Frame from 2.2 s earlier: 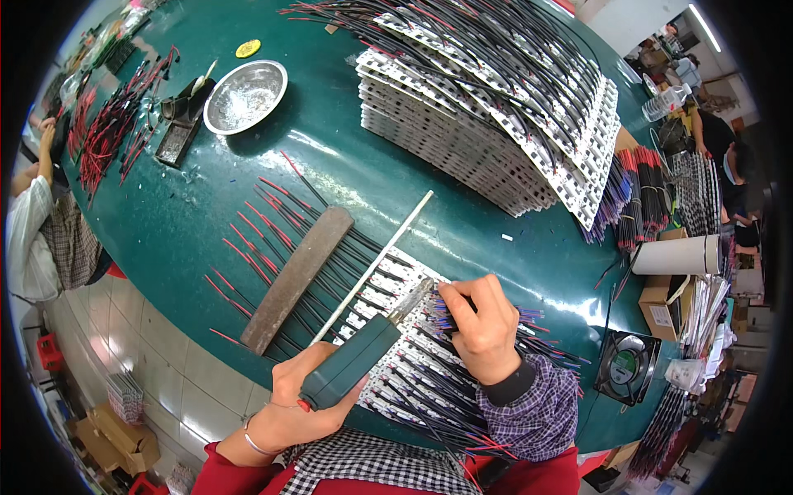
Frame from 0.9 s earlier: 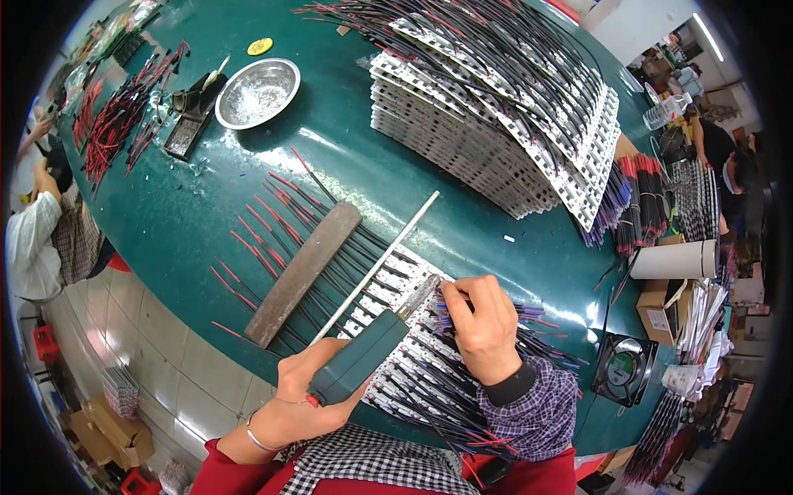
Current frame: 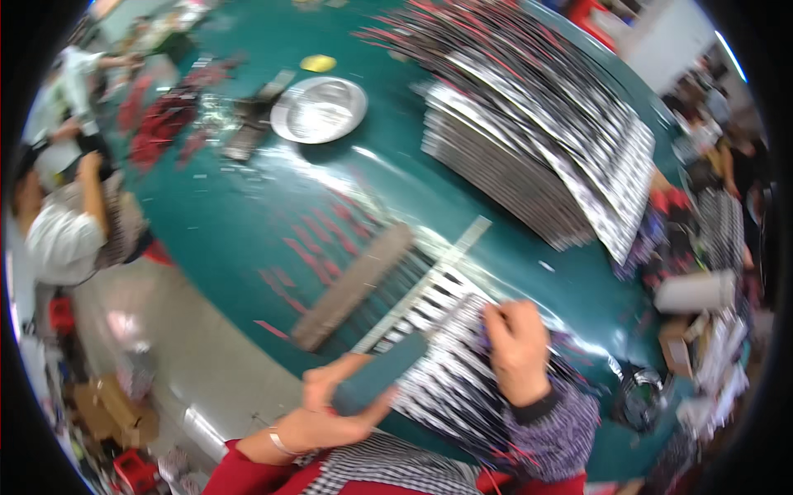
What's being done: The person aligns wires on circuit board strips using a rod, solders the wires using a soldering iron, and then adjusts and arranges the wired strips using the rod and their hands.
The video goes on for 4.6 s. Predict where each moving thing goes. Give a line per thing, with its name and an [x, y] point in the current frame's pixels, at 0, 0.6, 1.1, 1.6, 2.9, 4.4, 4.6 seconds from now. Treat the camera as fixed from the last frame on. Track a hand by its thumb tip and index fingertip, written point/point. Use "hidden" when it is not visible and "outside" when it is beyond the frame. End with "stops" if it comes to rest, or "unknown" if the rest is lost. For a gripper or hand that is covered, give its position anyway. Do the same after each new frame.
dark green soldering iron: [390, 366] [433, 361] [410, 364] [414, 365] [415, 371] [397, 372] [399, 374]
bunch of black wires with purple tips: [488, 334] [508, 347] [494, 348] [492, 349] [487, 354] [554, 363] [553, 363]
left hand: [392, 394]/[386, 368] [428, 392]/[418, 355] [409, 392]/[406, 370] [411, 393]/[403, 378] [405, 396]/[408, 375] [394, 399]/[390, 377] [394, 400]/[391, 377]
right hand: [491, 331]/[490, 311] [513, 349]/[510, 320] [498, 341]/[497, 320] [495, 340]/[495, 318] [491, 343]/[492, 322] [493, 353]/[491, 324] [490, 355]/[488, 327]

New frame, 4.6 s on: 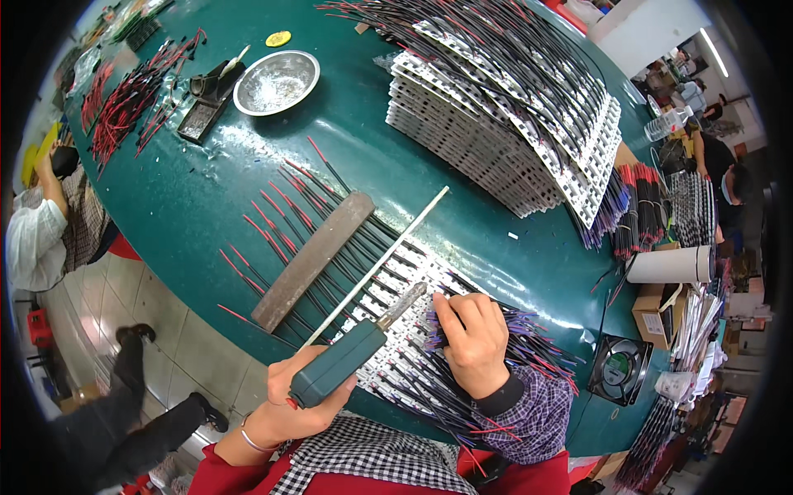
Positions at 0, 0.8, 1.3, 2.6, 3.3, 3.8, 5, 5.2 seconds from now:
dark green soldering iron: [352, 353] [361, 356] [354, 359] [343, 360] [333, 363] [347, 364] [347, 373] [354, 373]
bunch of black wires with purple tips: [515, 329] [515, 330] [515, 329] [513, 331] [514, 342] stops
left hand: [351, 381]/[344, 357] [353, 384]/[350, 365] [350, 388]/[342, 368] [345, 390]/[339, 372] [335, 392]/[331, 368] [343, 391]/[337, 369] [342, 398]/[340, 375] [346, 396]/[343, 380]
right hand: [446, 325]/[441, 295] [441, 324]/[438, 300] [449, 329]/[438, 301] [441, 326]/[436, 301] [446, 330]/[437, 298] [439, 334]/[434, 309] stops

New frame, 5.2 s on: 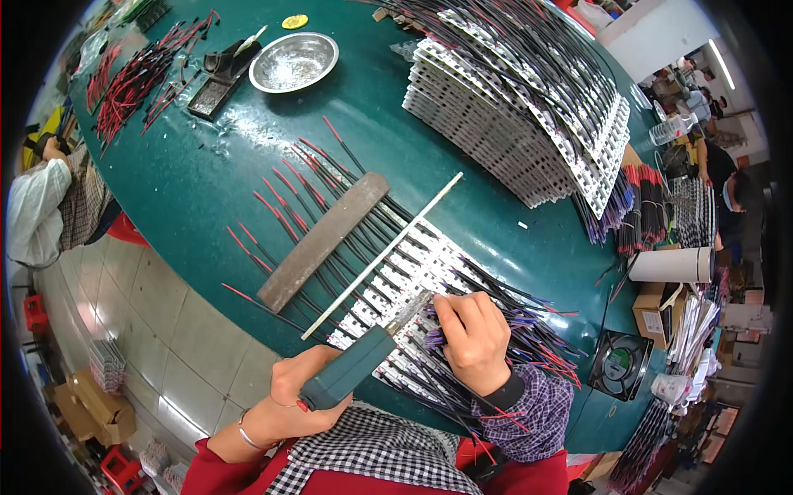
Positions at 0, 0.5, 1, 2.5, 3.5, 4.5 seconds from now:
dark green soldering iron: [361, 358] [365, 354] [368, 351] [275, 348] [281, 343] [282, 327]
bunch of black wires with purple tips: [518, 332] [515, 329] [514, 327] [502, 338] hidden hidden
left hand: [352, 382]/[349, 364] [353, 380]/[345, 366] [352, 380]/[343, 368] [292, 382]/[277, 364] [298, 381]/[279, 356] [304, 369]/[285, 343]
right hand: [444, 324]/[442, 298] [442, 321]/[440, 299] [440, 321]/[438, 298] [450, 312]/[440, 280] [527, 224]/[532, 226] [429, 345]/[421, 319]

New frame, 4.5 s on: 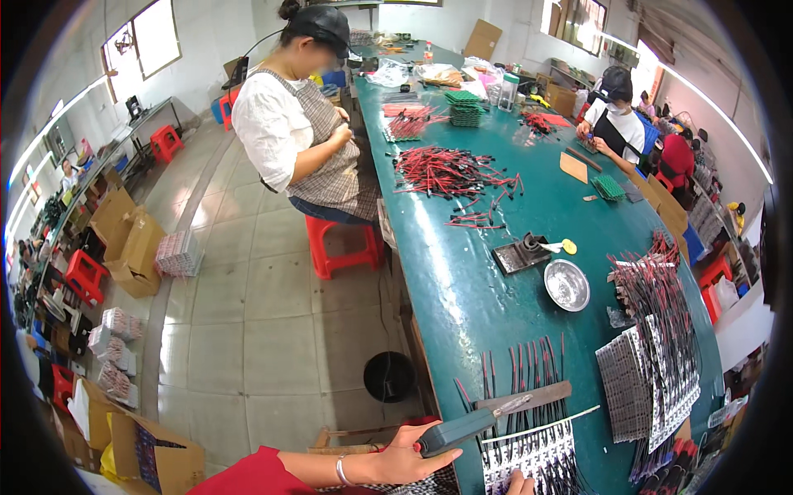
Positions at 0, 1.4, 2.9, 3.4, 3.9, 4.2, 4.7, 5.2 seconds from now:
dark green soldering iron: [468, 426] [498, 435] [465, 459] [467, 456] [470, 468] stops
left hand: [457, 456]/[458, 435] [480, 466]/[479, 447] [450, 480]/[461, 466] [453, 476]/[465, 459] [456, 481]/[470, 465] [460, 481]/[472, 466] [460, 482]/[470, 468] [452, 482]/[464, 469]
right hand: [503, 493]/[515, 474] [608, 472]/[607, 475] outside/[538, 469] [519, 490]/[532, 470] [525, 494]/[537, 468] [525, 489]/[537, 468] stops

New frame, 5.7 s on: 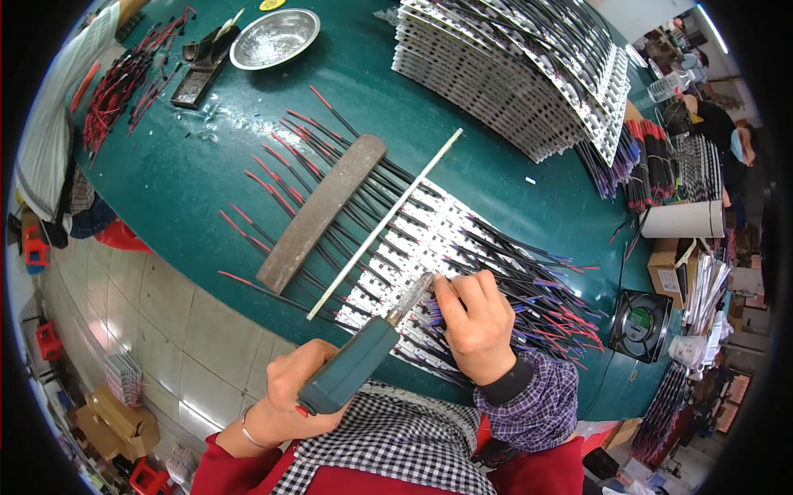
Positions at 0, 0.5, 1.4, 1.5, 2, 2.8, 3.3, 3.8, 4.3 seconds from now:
dark green soldering iron: [362, 353] [329, 354] [353, 358] [355, 356] [357, 360] [356, 362] [337, 369] [328, 360] [337, 368]
bunch of black wires with purple tips: [523, 309] [532, 326] [524, 323] [525, 323] [524, 324] [523, 325] [518, 326] [521, 343] [514, 333]
left hand: [357, 380]/[347, 358] [338, 382]/[327, 358] [349, 383]/[342, 360] [349, 383]/[343, 362] [352, 383]/[345, 361] [348, 387]/[343, 363] [338, 394]/[333, 370] stops
right hand: [445, 305]/[442, 279] [469, 315]/[454, 272] [447, 314]/[441, 288] [447, 313]/[441, 288] [453, 313]/[438, 287] [446, 315]/[437, 291] [441, 316]/[435, 289] [454, 322]/[444, 281] [441, 328]/[432, 298]

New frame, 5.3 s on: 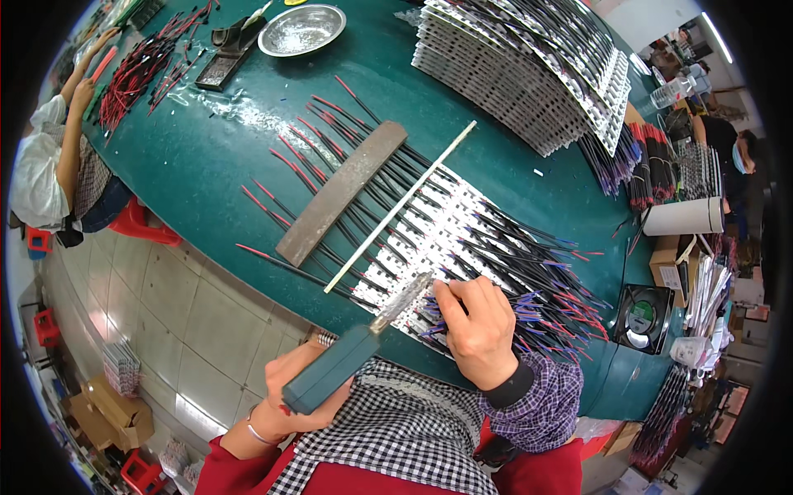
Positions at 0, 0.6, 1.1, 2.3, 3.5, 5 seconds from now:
dark green soldering iron: [348, 354] [357, 357] [335, 363] [362, 355] [327, 362] [354, 364]
left hand: [348, 376]/[342, 353] [350, 378]/[343, 360] [342, 384]/[337, 363] [353, 378]/[348, 361] [334, 386]/[325, 361] [348, 387]/[341, 368]
right hand: [447, 308]/[441, 284] [446, 311]/[441, 286] [442, 314]/[439, 288] [442, 313]/[440, 287] [446, 318]/[437, 283] [437, 321]/[432, 296]

